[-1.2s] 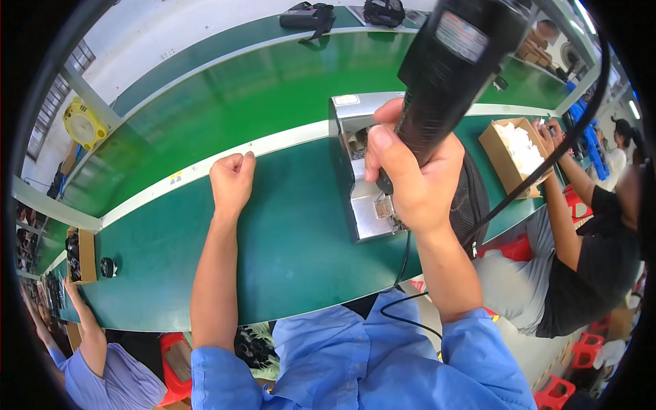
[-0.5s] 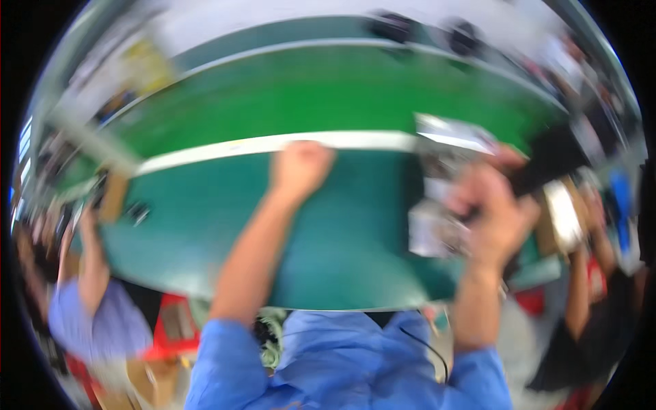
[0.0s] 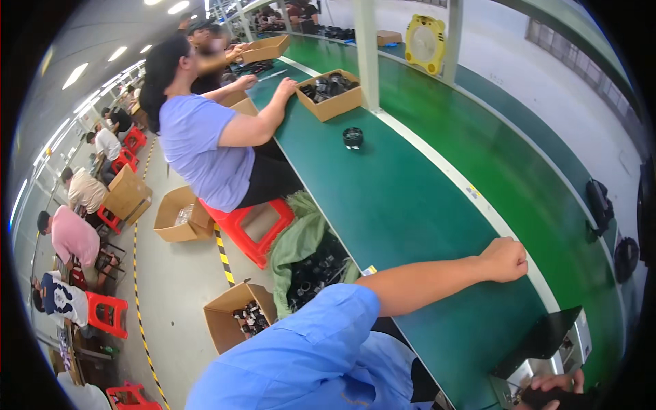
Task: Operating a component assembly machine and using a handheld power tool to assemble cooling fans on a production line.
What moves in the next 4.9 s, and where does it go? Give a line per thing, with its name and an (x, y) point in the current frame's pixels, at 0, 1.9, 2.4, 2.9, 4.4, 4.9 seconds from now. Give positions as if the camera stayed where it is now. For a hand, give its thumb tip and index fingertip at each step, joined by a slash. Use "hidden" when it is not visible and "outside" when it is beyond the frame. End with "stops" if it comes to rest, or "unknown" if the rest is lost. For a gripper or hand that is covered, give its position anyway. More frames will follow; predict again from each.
black electric screwdriver: (559, 400) (532, 400) (534, 396) (532, 392) (547, 408) outside
right hand: (560, 400)/(584, 368) (515, 381)/(542, 378) (519, 381)/(542, 376) (515, 382)/(539, 374) (505, 387)/(526, 379) (482, 384)/(523, 382)

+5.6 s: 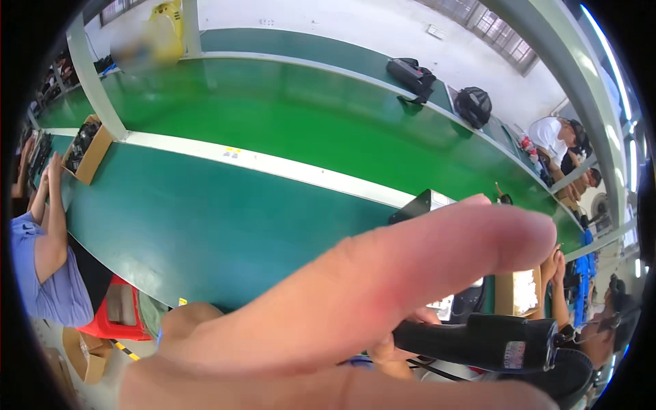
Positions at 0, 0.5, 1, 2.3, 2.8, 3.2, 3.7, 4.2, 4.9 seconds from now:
black electric screwdriver: (480, 342) (478, 347) (485, 351) (505, 293) (511, 318) (507, 314) (502, 318) (491, 355) (491, 367)
small round black fan with red wire: (505, 200) (505, 200) (505, 200) (505, 200) (505, 200) (505, 200) (505, 200) (505, 200) (499, 162)
left hand: (207, 312)/(219, 245) (210, 323)/(216, 225) (188, 387)/(178, 266) (93, 153)/(140, 101) (99, 168)/(141, 119) (93, 157)/(143, 101) (338, 142)/(342, 137) (465, 182)/(455, 177) (461, 177)/(455, 178)
right hand: (372, 329)/(419, 306) (362, 331)/(409, 305) (363, 327)/(400, 306) (442, 302)/(462, 290) (446, 313)/(450, 307) (437, 320)/(445, 306) (437, 324)/(465, 295) (427, 324)/(459, 300) (429, 325)/(454, 302)

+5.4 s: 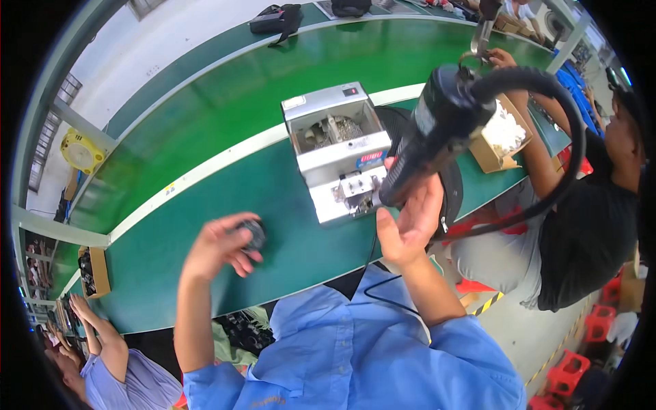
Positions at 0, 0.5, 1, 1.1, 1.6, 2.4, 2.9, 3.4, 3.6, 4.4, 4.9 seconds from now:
black electric screwdriver: (428, 135) (428, 179) (368, 95) (360, 105) (409, 213) (397, 210) (404, 208) (398, 212) (415, 208) (388, 221) (448, 199)
small round black fan with red wire: (250, 235) (316, 259) (331, 251) (330, 250) (339, 251) (340, 249) (341, 249) (340, 247) (341, 247) (341, 249) (327, 262)
left hand: (250, 226)/(259, 216) (320, 252)/(328, 241) (334, 246)/(341, 236) (335, 245)/(341, 234) (342, 249)/(349, 238) (341, 248)/(348, 236) (343, 246)/(348, 236) (342, 245)/(349, 235) (343, 245)/(350, 233) (339, 247)/(347, 236) (327, 266)/(341, 253)
right hand: (384, 205)/(422, 162) (396, 229)/(384, 125) (353, 133)/(335, 64) (346, 135)/(335, 76) (463, 259)/(385, 134) (439, 255)/(372, 138) (452, 258)/(385, 135) (445, 266)/(377, 142) (466, 254)/(395, 137) (435, 271)/(357, 166) (510, 238)/(419, 125)

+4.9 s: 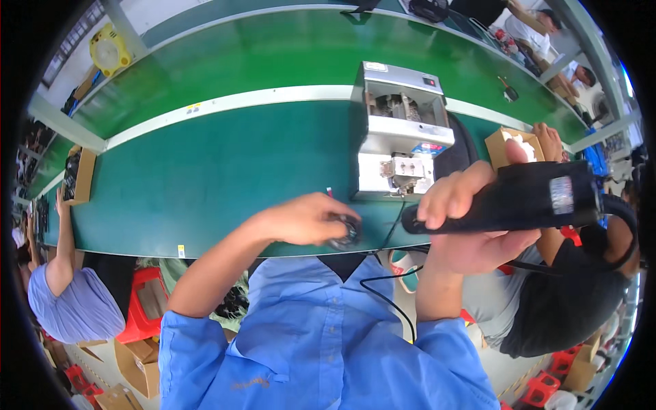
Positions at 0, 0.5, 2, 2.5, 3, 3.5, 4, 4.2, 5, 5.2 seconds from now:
black electric screwdriver: (507, 200) (528, 148) (449, 204) (424, 207) (482, 155) (467, 150) (448, 157) (449, 160) (457, 177) (472, 191)
small round black fan with red wire: (344, 232) (307, 208) (352, 231) (348, 231) (283, 222) (155, 180) stops
left hand: (345, 235)/(358, 227) (295, 189)/(286, 166) (354, 235)/(361, 224) (351, 235)/(360, 226) (276, 222)/(289, 206) (145, 176)/(153, 177) (192, 178)/(194, 177) (236, 150)/(240, 149) (294, 99)/(296, 103) (306, 83)/(307, 88)
right hand: (547, 247)/(501, 132) (554, 187)/(508, 85) (483, 262)/(433, 131) (430, 263)/(383, 146) (498, 198)/(455, 110) (416, 175)/(440, 150) (399, 182)/(426, 163) (400, 186)/(426, 169) (410, 187)/(423, 174) (419, 192)/(432, 177)

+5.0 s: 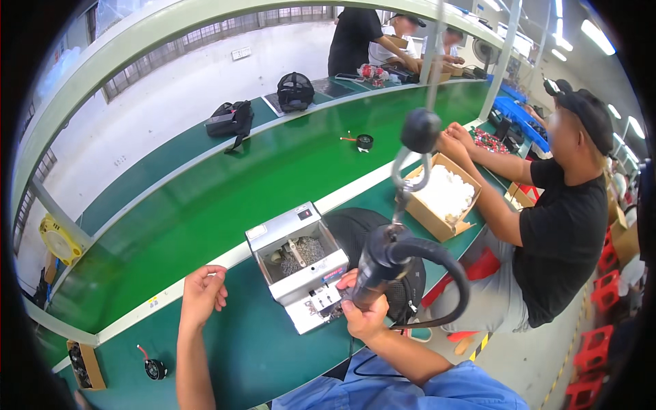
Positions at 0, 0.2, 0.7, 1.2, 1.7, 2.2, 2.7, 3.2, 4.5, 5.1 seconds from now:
black electric screwdriver: (379, 266) (397, 270) (420, 302) (439, 317) (437, 328) (420, 304) (327, 230) (359, 286) (381, 261) (367, 289)
small round black fan with red wire: (364, 142) (364, 142) (364, 142) (364, 142) (354, 152) (248, 186) (258, 361) (276, 359) (306, 349) (313, 350)
left hand: (221, 273)/(226, 274) (222, 254)/(227, 253) (276, 207)/(282, 212) (333, 160)/(331, 152) (355, 148)/(357, 157) (244, 179)/(250, 189) (253, 350)/(258, 344) (269, 350)/(276, 346) (305, 344)/(313, 334) (310, 345)/(318, 335)
right hand: (344, 301)/(350, 282) (351, 304)/(357, 282) (353, 317)/(362, 289) (370, 316)/(374, 286) (368, 316)/(371, 289) (360, 290)/(365, 268) (335, 279)/(352, 257) (356, 338)/(342, 283) (447, 288)/(346, 196) (399, 310)/(337, 237)

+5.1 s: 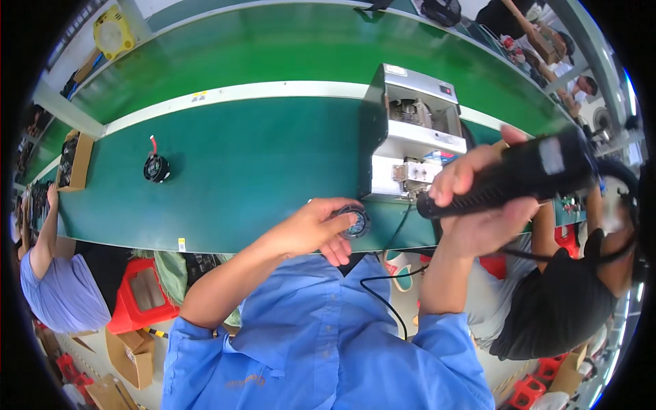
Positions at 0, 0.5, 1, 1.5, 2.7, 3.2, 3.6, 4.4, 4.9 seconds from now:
black electric screwdriver: (509, 176) (485, 217) (472, 210) (459, 203) (517, 206) (519, 207) (523, 133) (474, 217) (463, 208)
small round black fan with red wire: (353, 221) (361, 226) (361, 226) (360, 225) (311, 221) (315, 225) (329, 219) (352, 219) (351, 220)
left hand: (354, 214)/(360, 210) (360, 224)/(369, 215) (360, 222)/(371, 217) (359, 223)/(371, 220) (280, 207)/(279, 184) (325, 229)/(328, 215) (333, 214)/(333, 209) (354, 214)/(358, 207) (354, 216)/(359, 211)
right hand: (541, 208)/(499, 118) (516, 269)/(480, 149) unknown

